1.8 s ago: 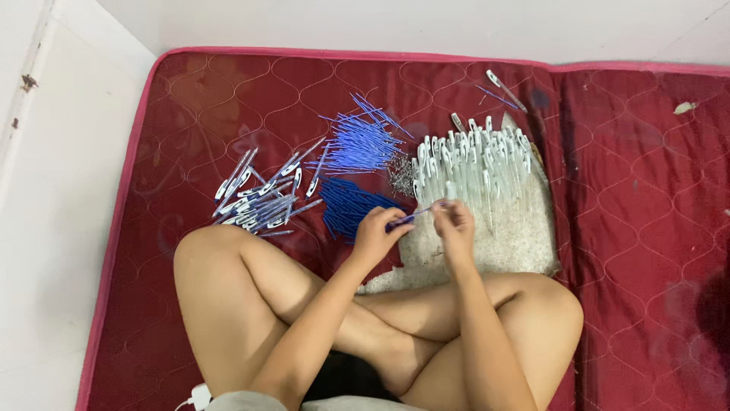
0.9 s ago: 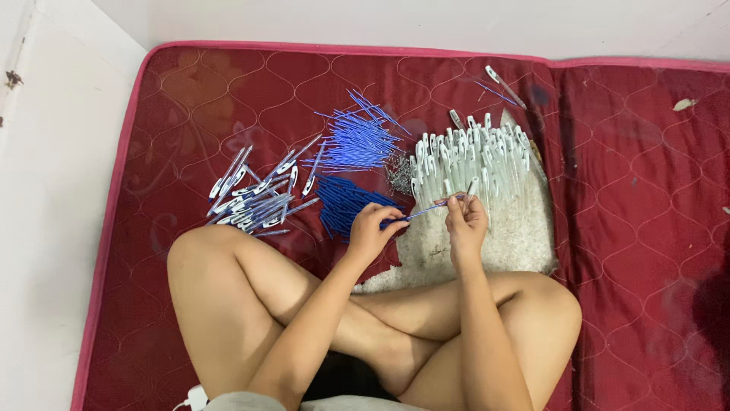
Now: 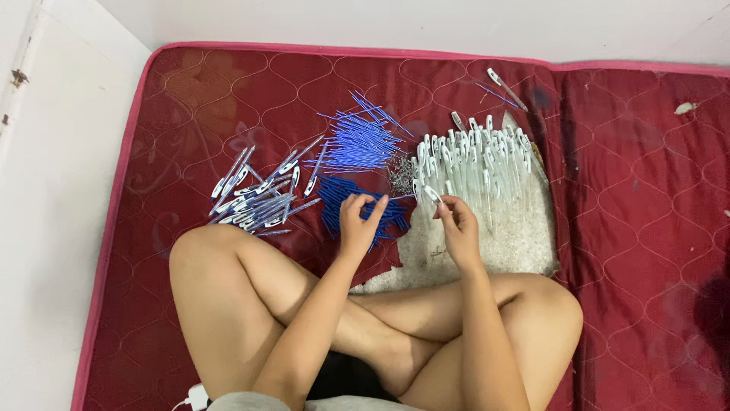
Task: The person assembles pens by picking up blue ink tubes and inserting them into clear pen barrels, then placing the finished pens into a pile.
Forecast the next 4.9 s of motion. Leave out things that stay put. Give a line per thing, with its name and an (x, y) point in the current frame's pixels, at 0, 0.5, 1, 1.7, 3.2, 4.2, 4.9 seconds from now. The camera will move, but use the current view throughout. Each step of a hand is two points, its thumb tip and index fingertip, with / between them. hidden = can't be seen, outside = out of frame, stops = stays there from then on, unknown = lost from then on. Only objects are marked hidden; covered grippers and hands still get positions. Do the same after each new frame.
clear pen barrel with white clip: (439, 203) (442, 207) (438, 212) (422, 217) (419, 222) (416, 218) (409, 222)
left hand: (388, 200)/(375, 206) (390, 202)/(375, 205) (391, 207)/(382, 206) (398, 217)/(402, 212) (395, 212)/(387, 232) (393, 209)/(387, 225) (403, 223)/(403, 216)
right hand: (441, 203)/(436, 200) (443, 206)/(438, 204) (434, 211)/(432, 210) (421, 219)/(417, 214) (414, 223)/(410, 218) (414, 221)/(412, 213) (405, 222)/(402, 216)

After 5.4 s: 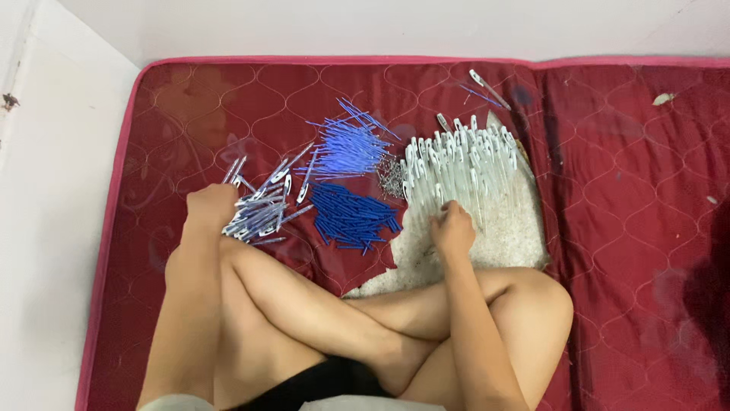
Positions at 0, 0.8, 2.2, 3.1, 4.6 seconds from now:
clear pen barrel with white clip: hidden (454, 203) (430, 206) (423, 206) (411, 216)
left hand: (230, 202)/(233, 204) (379, 189)/(375, 181) (404, 198)/(406, 204) (390, 203)/(394, 215) (385, 191)/(390, 189)
right hand: (432, 220)/(444, 210) (449, 215)/(443, 209) (421, 203)/(416, 199) (409, 208)/(410, 205) (404, 210)/(396, 209)

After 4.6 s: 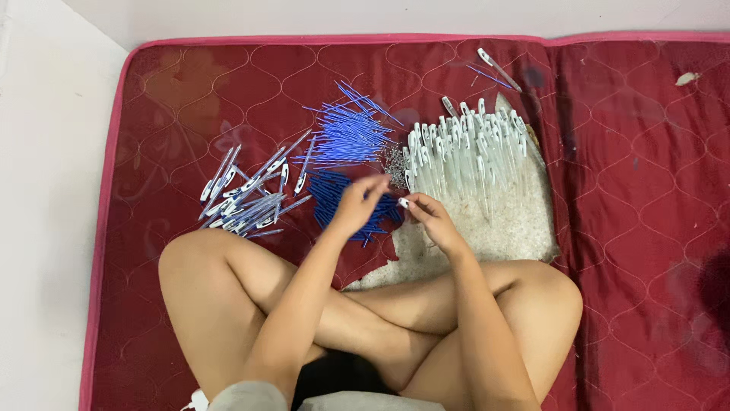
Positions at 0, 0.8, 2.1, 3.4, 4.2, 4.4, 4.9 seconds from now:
clear pen barrel with white clip: (414, 209) (422, 200) (404, 247) (441, 250) (406, 265) stops
blue ink tube: hidden hidden hidden (399, 253) (376, 250) (367, 243) (366, 244)
dark blue pen plunger: hidden hidden hidden (372, 249) (346, 241) (331, 237) (327, 233)
left hand: (387, 183)/(392, 180) (363, 161)/(360, 157) (397, 255)/(396, 241) (368, 245)/(372, 234) (362, 243)/(343, 228) (343, 235)/(320, 222) (343, 235)/(316, 218)
right hand: (407, 203)/(399, 202) (425, 190)/(420, 202) (379, 255)/(383, 248) (427, 244)/(429, 243) (388, 262)/(390, 260) (390, 259)/(393, 251) (389, 263)/(391, 251)

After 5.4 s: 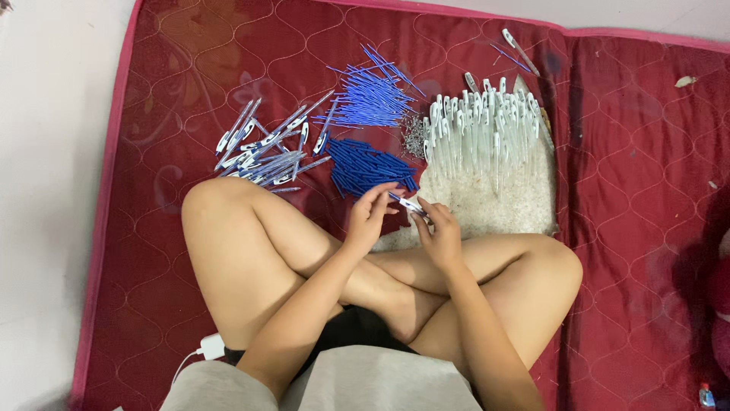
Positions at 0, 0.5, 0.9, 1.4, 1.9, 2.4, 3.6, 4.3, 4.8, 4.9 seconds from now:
clear pen barrel with white clip: (419, 211) (421, 217) (420, 220) (417, 223) (361, 157) (253, 131) hidden hidden hidden hidden
clear pen barrel with white clip: hidden hidden hidden hidden hidden hidden (476, 160) (456, 171) (458, 180) (458, 180)
left hand: (386, 193)/(396, 183) (401, 204)/(398, 204) (402, 205)/(394, 217) (402, 203)/(389, 231) (337, 163)/(339, 157) (263, 137)/(247, 136) (408, 127)/(406, 122) (431, 161)/(435, 160) (440, 180)/(439, 172) (441, 184)/(438, 175)
right hand: (414, 215)/(419, 201) (415, 218)/(415, 208) (412, 221)/(411, 211) (410, 223)/(407, 214) (440, 209)/(451, 188) (493, 186)/(508, 180) (479, 161)/(472, 161) (451, 171)/(446, 173) (453, 181)/(449, 184) (452, 181)/(449, 185)

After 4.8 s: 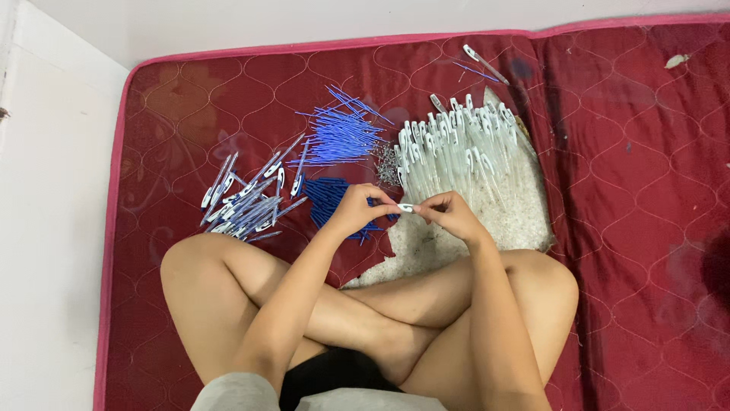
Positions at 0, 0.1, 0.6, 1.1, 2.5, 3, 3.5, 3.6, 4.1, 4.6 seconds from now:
clear pen barrel with white clip: (419, 209) (418, 209) (429, 197) (428, 193) (458, 191) (448, 193) (450, 194) (449, 192) (431, 202) (412, 208)
blue ink tube: hidden hidden hidden hidden (412, 215) (409, 216) (408, 215) (408, 213) (399, 217) (383, 214)
dark blue pen plunger: hidden hidden hidden hidden (382, 226) (379, 227) (377, 226) (377, 225) (373, 225) (359, 219)
left hand: (399, 212)/(397, 204) (399, 216)/(396, 207) (319, 172)/(319, 161) (340, 175)/(332, 167) (390, 229)/(392, 220) (390, 232)/(393, 223) (390, 231)/(393, 221) (390, 230)/(392, 221) (384, 224)/(388, 220) (381, 214)/(365, 219)
right hand: (415, 209)/(413, 213) (414, 210)/(412, 215) (426, 189)/(424, 206) (426, 185)/(428, 202) (446, 187)/(443, 193) (436, 189)/(435, 200) (436, 187)/(435, 199) (437, 188)/(436, 199) (414, 200)/(418, 211) (398, 217)/(405, 197)

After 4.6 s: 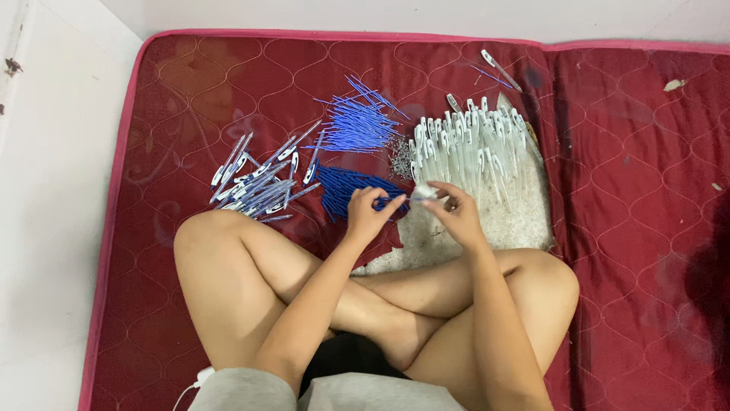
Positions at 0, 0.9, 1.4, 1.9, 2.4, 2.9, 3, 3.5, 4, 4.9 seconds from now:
clear pen barrel with white clip: (435, 195) (444, 194) (426, 208) (426, 205) (423, 206) (422, 208) (422, 208) (424, 206) (350, 185) hidden
left hand: (404, 199)/(387, 203) (395, 193)/(377, 195) (401, 208)/(409, 195) (402, 203)/(408, 204) (403, 198)/(397, 222) (403, 197)/(393, 224) (404, 197)/(393, 225) (404, 193)/(399, 222) (328, 178)/(329, 182) (335, 159)/(338, 148)
right hand: (420, 203)/(428, 184) (431, 196)/(433, 186) (417, 212)/(417, 203) (421, 210)/(420, 199) (418, 212)/(417, 202) (417, 213)/(417, 204) (417, 214)/(416, 205) (419, 211)/(418, 202) (447, 203)/(453, 181) (443, 191)/(454, 183)

